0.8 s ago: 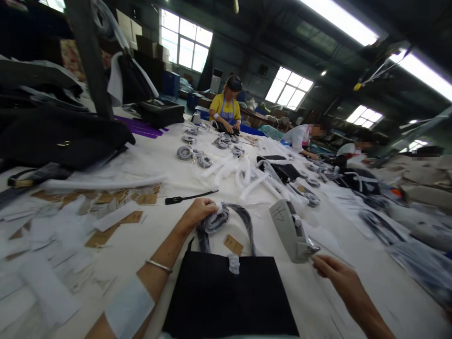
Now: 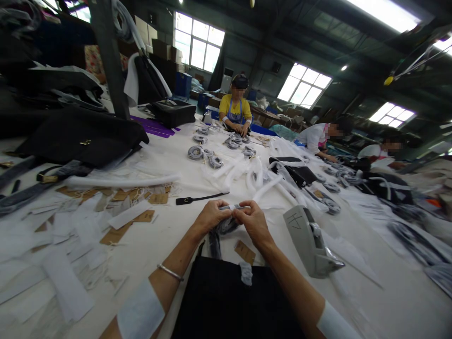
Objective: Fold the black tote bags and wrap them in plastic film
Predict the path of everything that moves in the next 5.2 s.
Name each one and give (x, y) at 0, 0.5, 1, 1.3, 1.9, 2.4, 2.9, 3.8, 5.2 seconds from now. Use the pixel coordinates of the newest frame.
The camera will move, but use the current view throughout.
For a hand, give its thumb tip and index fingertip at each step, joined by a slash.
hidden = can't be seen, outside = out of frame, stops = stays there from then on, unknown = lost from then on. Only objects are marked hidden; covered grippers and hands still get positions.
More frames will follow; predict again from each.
black tote bag: (230, 303) (230, 303) (230, 303) (230, 303) (230, 303) (230, 303) outside outside outside
coiled plastic-wrapped strap: (226, 223) (227, 225) (225, 224) (224, 224) (231, 212) (236, 211) stops
left hand: (233, 212)/(231, 211) (231, 214)/(231, 212) (231, 212)/(233, 210) (233, 213)/(233, 212) (226, 209)/(228, 200) (224, 219)/(233, 204) (242, 268)/(247, 248) outside/(210, 321) outside/(298, 316)
right hand: (234, 210)/(240, 206) (234, 212)/(241, 204) (233, 216)/(230, 203) (235, 218)/(230, 204) (237, 211)/(235, 210) (281, 255)/(274, 249) outside/(290, 337) (306, 331)/(299, 329) outside/(299, 322)

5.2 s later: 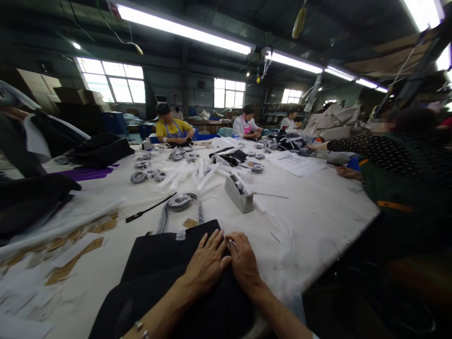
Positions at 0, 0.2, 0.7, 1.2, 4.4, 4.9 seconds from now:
black tote bag: (173, 287) (175, 275) (177, 268) (198, 269) (166, 279) (178, 296)
left hand: (230, 260)/(230, 239) (239, 247)/(238, 244) (240, 242)/(237, 245) (242, 243)/(234, 249) (240, 248)/(233, 253) (230, 232)/(230, 233)
right hand: (233, 244)/(226, 239) (238, 245)/(231, 238) (237, 244)/(234, 237) (385, 318)/(381, 305) unknown

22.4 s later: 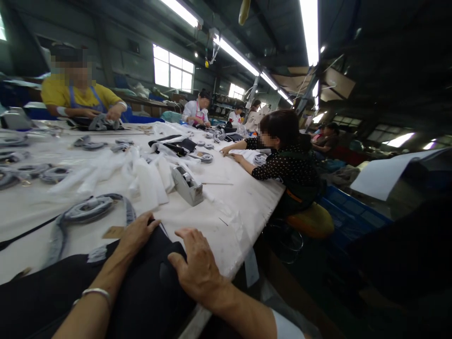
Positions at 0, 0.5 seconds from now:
black tote bag: (127, 297) (88, 331)
left hand: (158, 219)/(154, 223) (145, 217)/(144, 215)
right hand: (169, 258)/(173, 234) (126, 286)/(145, 247)

